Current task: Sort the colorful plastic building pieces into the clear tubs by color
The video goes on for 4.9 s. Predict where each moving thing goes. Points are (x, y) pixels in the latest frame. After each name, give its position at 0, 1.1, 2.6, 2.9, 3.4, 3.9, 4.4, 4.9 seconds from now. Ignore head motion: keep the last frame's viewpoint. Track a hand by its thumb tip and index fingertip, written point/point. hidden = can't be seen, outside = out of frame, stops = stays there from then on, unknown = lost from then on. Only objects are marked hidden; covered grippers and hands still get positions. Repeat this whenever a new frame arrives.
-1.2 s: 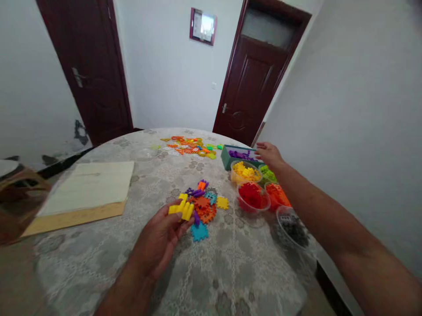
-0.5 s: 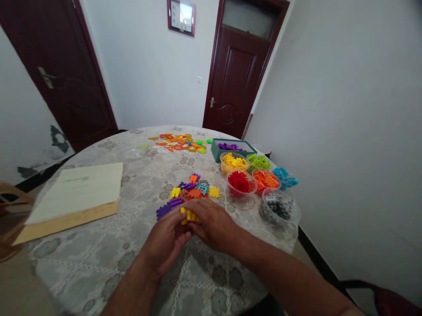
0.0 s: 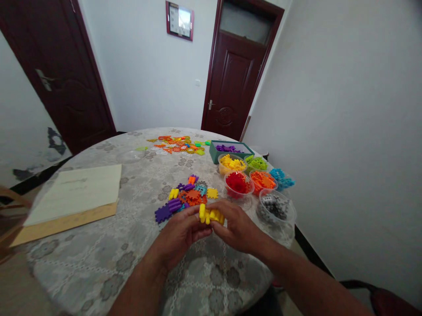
bunch of yellow pieces: (210, 215) (228, 159) hidden hidden hidden hidden hidden hidden
bunch of purple pieces: (173, 205) (173, 205) (176, 206) (179, 205) (188, 197) (184, 202) (182, 200) (212, 183)
flat purple square piece: (162, 214) hidden hidden hidden (161, 216) (161, 214) (171, 206) (212, 190)
right hand: (213, 223)/(205, 212) (230, 159)/(226, 152) (189, 205)/(185, 201) (185, 207)/(185, 200) (189, 200)/(187, 193) (187, 207)/(183, 202) (183, 207)/(181, 201) (210, 186)/(204, 181)

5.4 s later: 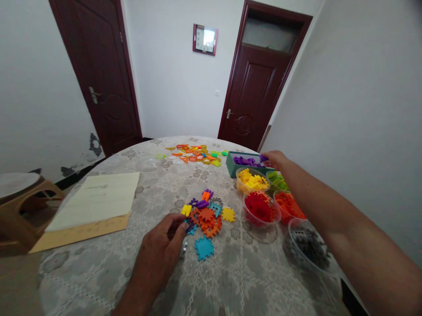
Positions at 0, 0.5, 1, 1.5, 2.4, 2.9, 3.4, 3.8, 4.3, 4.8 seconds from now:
bunch of orange square pieces: (208, 222) (208, 222) (208, 222) (198, 232) (197, 226) (180, 243) (169, 234) (168, 236) (182, 241) (164, 235)
left hand: (186, 223)/(188, 221) (180, 223)/(182, 218) (174, 231)/(179, 222) (181, 233)/(184, 227) (186, 234)/(187, 225) (181, 233)/(186, 229) (171, 229)/(172, 219) (172, 240)/(171, 219) (183, 237)/(185, 225) (169, 236)/(166, 219)
right hand: (258, 152)/(262, 153) (236, 164)/(235, 159) (205, 230)/(203, 214) (211, 222)/(204, 221) (209, 215)/(208, 213) (197, 245)/(185, 241) (208, 246)/(209, 236) (208, 240)/(208, 242) (196, 241)/(188, 232) (203, 228)/(196, 219)

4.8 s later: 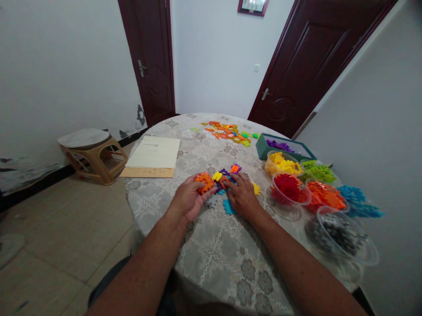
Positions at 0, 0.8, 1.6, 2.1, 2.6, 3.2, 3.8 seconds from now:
bunch of orange square pieces: (204, 183) (207, 184) (217, 187) (221, 200) (232, 203) (323, 173) (322, 190)
left hand: (207, 186)/(204, 174) (207, 189)/(206, 176) (222, 193)/(222, 183) (226, 196)/(224, 180) (239, 201)/(238, 185) (234, 193)/(233, 187) (231, 190)/(230, 186)
right hand: (230, 190)/(224, 183) (235, 185)/(232, 184) (218, 201)/(214, 202) (222, 209)/(218, 192) (230, 217)/(232, 205) (321, 178)/(323, 172) (317, 180)/(318, 177)

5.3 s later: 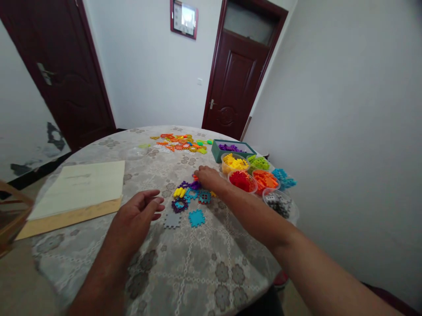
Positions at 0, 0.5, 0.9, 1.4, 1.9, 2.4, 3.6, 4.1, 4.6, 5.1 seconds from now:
small orange connector piece: (196, 176) (266, 167) hidden hidden hidden hidden hidden hidden hidden hidden
small purple connector piece: hidden (198, 175) (198, 175) (198, 175) (196, 176) (194, 182) (205, 191) (220, 165) hidden hidden
small purple connector piece: (195, 186) (195, 186) (195, 186) (195, 186) (195, 186) (194, 187) (205, 197) (219, 169) hidden hidden
gray square piece: (172, 219) (172, 219) (172, 219) (172, 219) (172, 219) (172, 219) (172, 219) (172, 223) (171, 209) (162, 211)
left hand: (163, 197)/(160, 194) (166, 198)/(163, 194) (167, 195)/(163, 192) (165, 208)/(164, 199) (163, 215)/(164, 202) (168, 225)/(169, 212) (170, 231)/(167, 219) (165, 230)/(167, 221) (166, 214)/(166, 219) (160, 213)/(164, 212)
right hand: (201, 177)/(197, 177) (264, 171)/(265, 168) (276, 177)/(276, 181) (219, 187)/(212, 181) (199, 181)/(194, 177) (196, 183)/(194, 181) (205, 197)/(202, 190) (221, 170)/(216, 163) (232, 142)/(230, 136) (185, 194)/(172, 197)

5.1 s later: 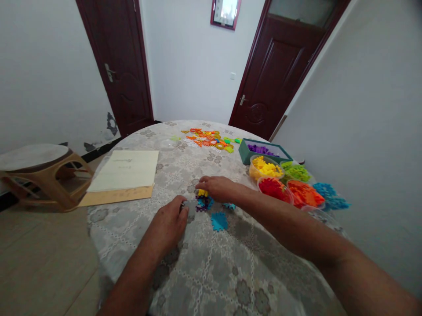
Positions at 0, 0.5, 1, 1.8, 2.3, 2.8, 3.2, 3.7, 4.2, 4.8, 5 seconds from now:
small yellow connector piece: (202, 192) (251, 163) hidden hidden hidden hidden hidden hidden hidden hidden hidden
gray square piece: (189, 206) (190, 204) (192, 205) (196, 203) (200, 206) (196, 209) (193, 204) hidden hidden hidden hidden
solid blue square piece: (219, 221) (219, 221) (219, 221) (219, 221) (219, 221) (219, 221) (219, 221) (221, 221) (216, 221) (204, 209) (205, 207)
blue lattice square piece: (229, 205) (229, 205) (229, 205) (233, 194) (225, 203) (225, 204) (220, 215) (199, 207) (208, 215) (203, 208) (204, 206)
left hand: (187, 208)/(190, 207) (186, 206)/(190, 198) (188, 206)/(192, 196) (190, 206)/(194, 194) (196, 209)/(198, 195) (191, 210)/(196, 199) (196, 205)/(195, 196) (202, 209)/(200, 204) (215, 211)/(213, 209) (206, 209)/(205, 202) (203, 203)/(203, 198)
right hand: (210, 192)/(197, 193) (252, 168)/(248, 159) (241, 193)/(236, 185) (238, 191)/(237, 198) (228, 201)/(228, 200) (231, 201)/(227, 199) (224, 209)/(221, 207) (221, 234)/(214, 212) (220, 225)/(216, 220) (222, 203)/(219, 195) (220, 205)/(220, 201)

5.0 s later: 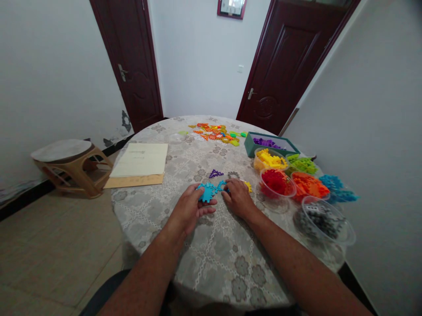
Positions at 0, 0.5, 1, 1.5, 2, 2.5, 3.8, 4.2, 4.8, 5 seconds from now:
solid blue square piece: (208, 192) (205, 193) (198, 190) (204, 196) (208, 193) (216, 193) (348, 174) (331, 182) hidden hidden
blue lattice square piece: (206, 190) (205, 193) (197, 190) (204, 196) (208, 193) (216, 193) (351, 174) (333, 182) hidden hidden
blue open frame piece: (222, 185) (209, 194) (198, 188) (204, 194) (209, 192) (216, 192) (349, 174) (332, 182) hidden hidden
blue open frame piece: hidden hidden (214, 192) (219, 186) (212, 191) (217, 190) (349, 174) (332, 182) hidden hidden
left hand: (205, 188)/(206, 185) (212, 195)/(211, 186) (199, 187)/(197, 181) (204, 186)/(204, 184) (222, 195)/(216, 190) (227, 192)/(214, 186) (193, 175)/(186, 174) (192, 180)/(185, 178) (195, 181)/(189, 181) (199, 181)/(192, 181)
right hand: (223, 192)/(222, 190) (212, 209)/(207, 202) (219, 197)/(215, 193) (221, 197)/(219, 191) (215, 203)/(212, 185) (220, 193)/(216, 183) (354, 167)/(348, 157) (346, 176)/(345, 168) outside/(405, 175) (329, 212)/(316, 205)

